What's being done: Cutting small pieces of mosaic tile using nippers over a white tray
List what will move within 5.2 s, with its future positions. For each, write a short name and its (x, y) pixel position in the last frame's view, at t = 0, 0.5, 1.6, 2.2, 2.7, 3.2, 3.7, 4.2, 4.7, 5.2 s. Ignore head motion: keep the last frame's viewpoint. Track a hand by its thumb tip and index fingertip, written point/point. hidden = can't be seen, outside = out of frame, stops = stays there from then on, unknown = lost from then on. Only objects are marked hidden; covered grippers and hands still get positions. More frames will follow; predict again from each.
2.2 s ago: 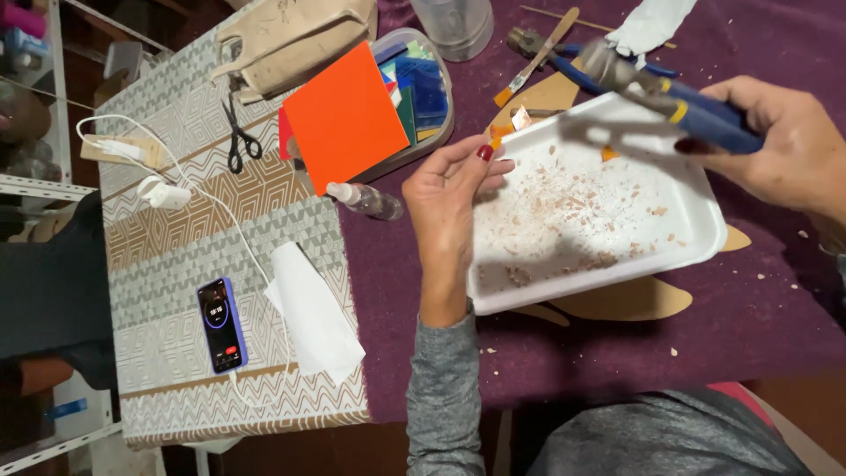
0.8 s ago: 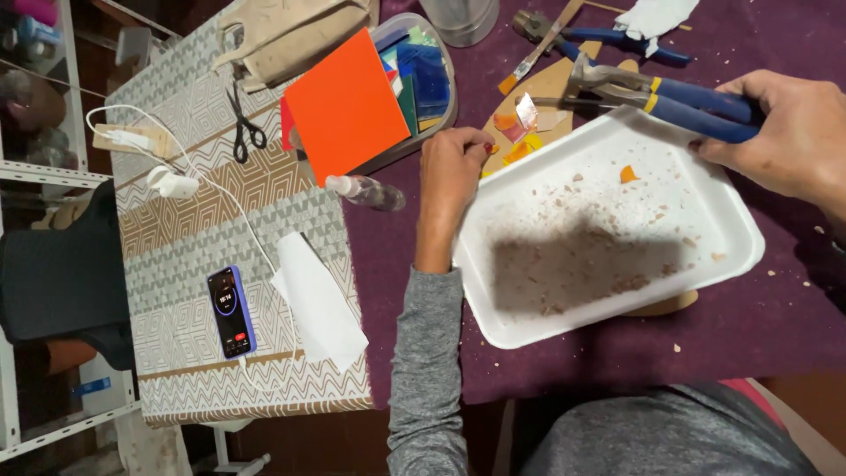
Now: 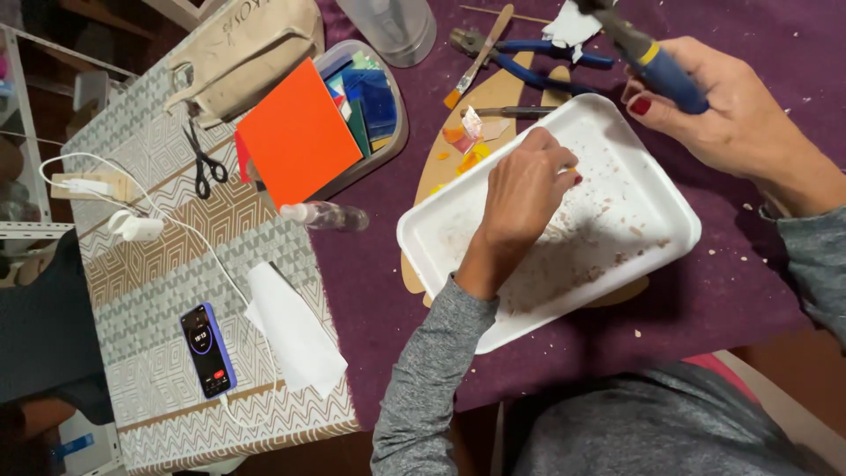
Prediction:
blue and yellow handled tile nippers: (645, 53) (586, 112) (560, 150) (558, 146) (489, 133) (517, 150) (570, 142) (563, 149) stops
small orange tile piece: (571, 169) (426, 181) (407, 188) (396, 187) (397, 184) (398, 180) (399, 177) (395, 180) (402, 184) (401, 186)
left hand: (576, 176)/(569, 168) (455, 168)/(454, 168) (456, 177)/(455, 158) (460, 182)/(448, 150) (514, 147)/(509, 138) (523, 145)/(526, 136) (455, 164)/(450, 139) (461, 166)/(461, 147) (462, 170)/(467, 155) (460, 171)/(463, 155)
right hand: (632, 103)/(635, 75) (627, 140)/(611, 102) (626, 163)/(596, 114) (608, 180)/(595, 127) (532, 176)/(562, 108) (591, 234)/(520, 214) (613, 161)/(591, 124) (616, 173)/(583, 122) (622, 173)/(586, 132) (625, 163)/(595, 132)

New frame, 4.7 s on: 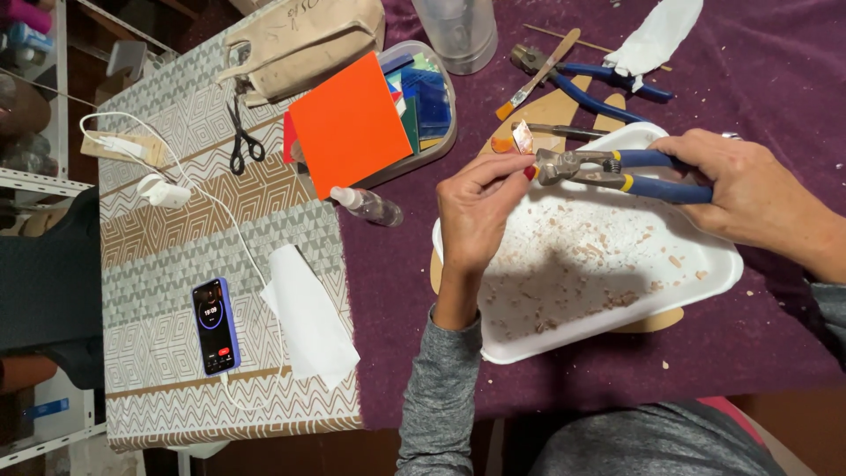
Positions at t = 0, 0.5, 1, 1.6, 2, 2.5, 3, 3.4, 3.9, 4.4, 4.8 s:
left hand: (526, 173)/(534, 158) (523, 174)/(530, 158) (517, 172)/(515, 159) (525, 174)/(521, 159) (519, 176)/(520, 157) (520, 175)/(518, 162) (522, 174)/(519, 159) (525, 177)/(521, 157) (514, 173)/(518, 159) (521, 175)/(524, 160) (522, 174)/(528, 161)
right hand: (677, 199)/(646, 153) (682, 190)/(657, 155) (669, 199)/(644, 144) (663, 198)/(643, 159) (672, 197)/(649, 164) (648, 210)/(633, 158) (649, 209)/(636, 157) (663, 202)/(640, 166) stops

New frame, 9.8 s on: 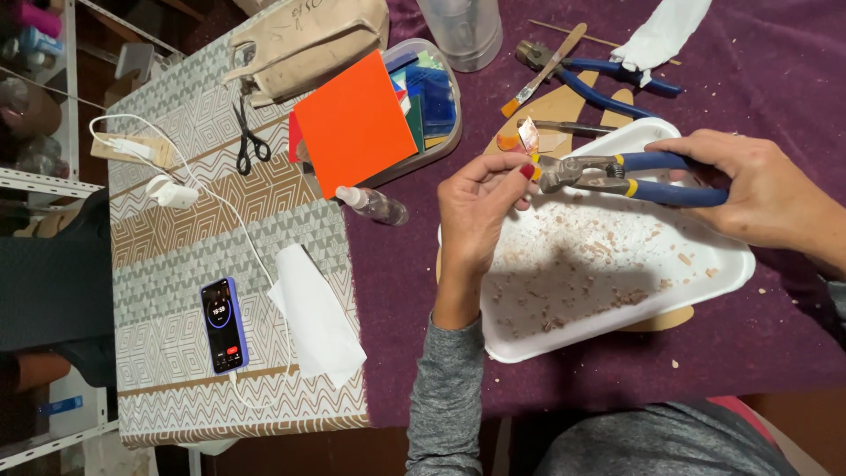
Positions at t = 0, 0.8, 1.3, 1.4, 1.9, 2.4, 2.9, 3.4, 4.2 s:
blue and yellow handled tile nippers: (624, 175) (627, 176) (636, 160) (630, 165) (629, 169) (627, 173) (634, 153) (632, 156) (621, 170)
right hand: (683, 204)/(652, 152) (667, 204)/(652, 152) (672, 197)/(658, 144) (672, 199)/(653, 146) (674, 203)/(653, 146) (665, 204)/(655, 163) (669, 192)/(665, 136) (678, 187)/(668, 134) (669, 207)/(653, 147)

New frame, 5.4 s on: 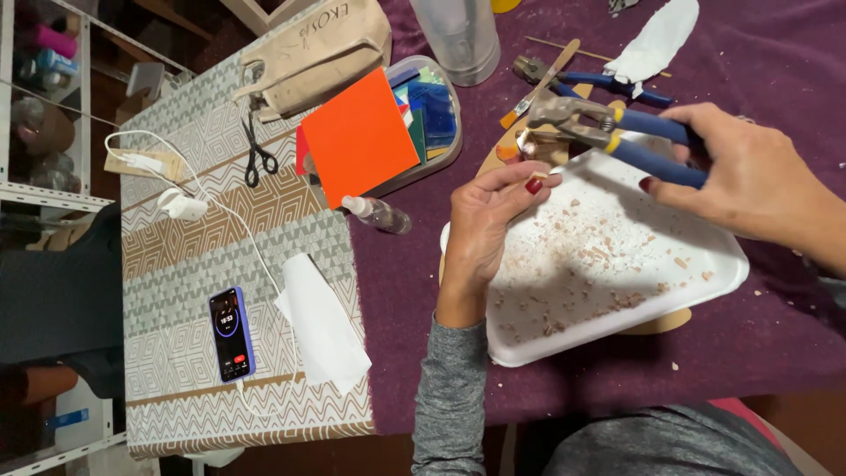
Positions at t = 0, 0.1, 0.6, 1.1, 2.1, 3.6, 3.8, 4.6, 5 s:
blue and yellow handled tile nippers: (613, 130) (600, 129) (552, 173) (634, 140) (616, 185) stops
left hand: (543, 186)/(543, 169) (555, 196)/(554, 179) (560, 175)/(559, 164) (509, 171)/(512, 162) (527, 177)/(522, 166) (531, 185)/(533, 172) stops
right hand: (652, 189)/(664, 119) (645, 186)/(651, 115) (588, 231)/(564, 197) (668, 180)/(643, 135) (680, 204)/(656, 148) (697, 195)/(658, 154) (678, 184)/(656, 157) (704, 203)/(658, 151) (702, 204)/(663, 148)

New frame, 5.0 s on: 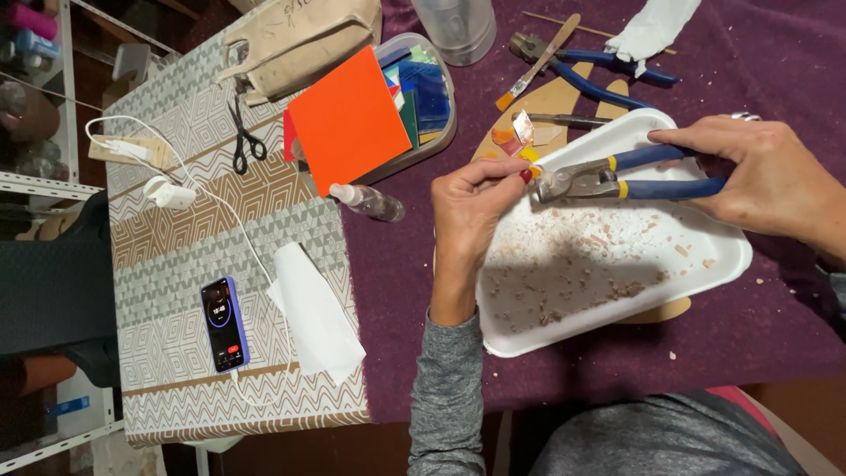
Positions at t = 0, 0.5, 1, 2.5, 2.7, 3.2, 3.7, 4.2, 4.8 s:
blue and yellow handled tile nippers: (616, 176) (619, 177) (620, 175) (628, 172) (630, 165) (622, 166) (623, 165) (623, 165) (632, 164)
left hand: (525, 176)/(524, 160) (528, 178)/(528, 162) (526, 177)/(525, 161) (520, 172)/(519, 140) (523, 175)/(525, 153) (530, 178)/(527, 156) (536, 175)/(532, 155) stops
right hand: (697, 192)/(658, 135) (694, 191)/(655, 142) (679, 193)/(655, 141) (675, 189)/(659, 144) (678, 175)/(657, 141) (672, 195)/(652, 141) (671, 193)/(653, 146) (673, 184)/(651, 151) (668, 189)/(662, 159)

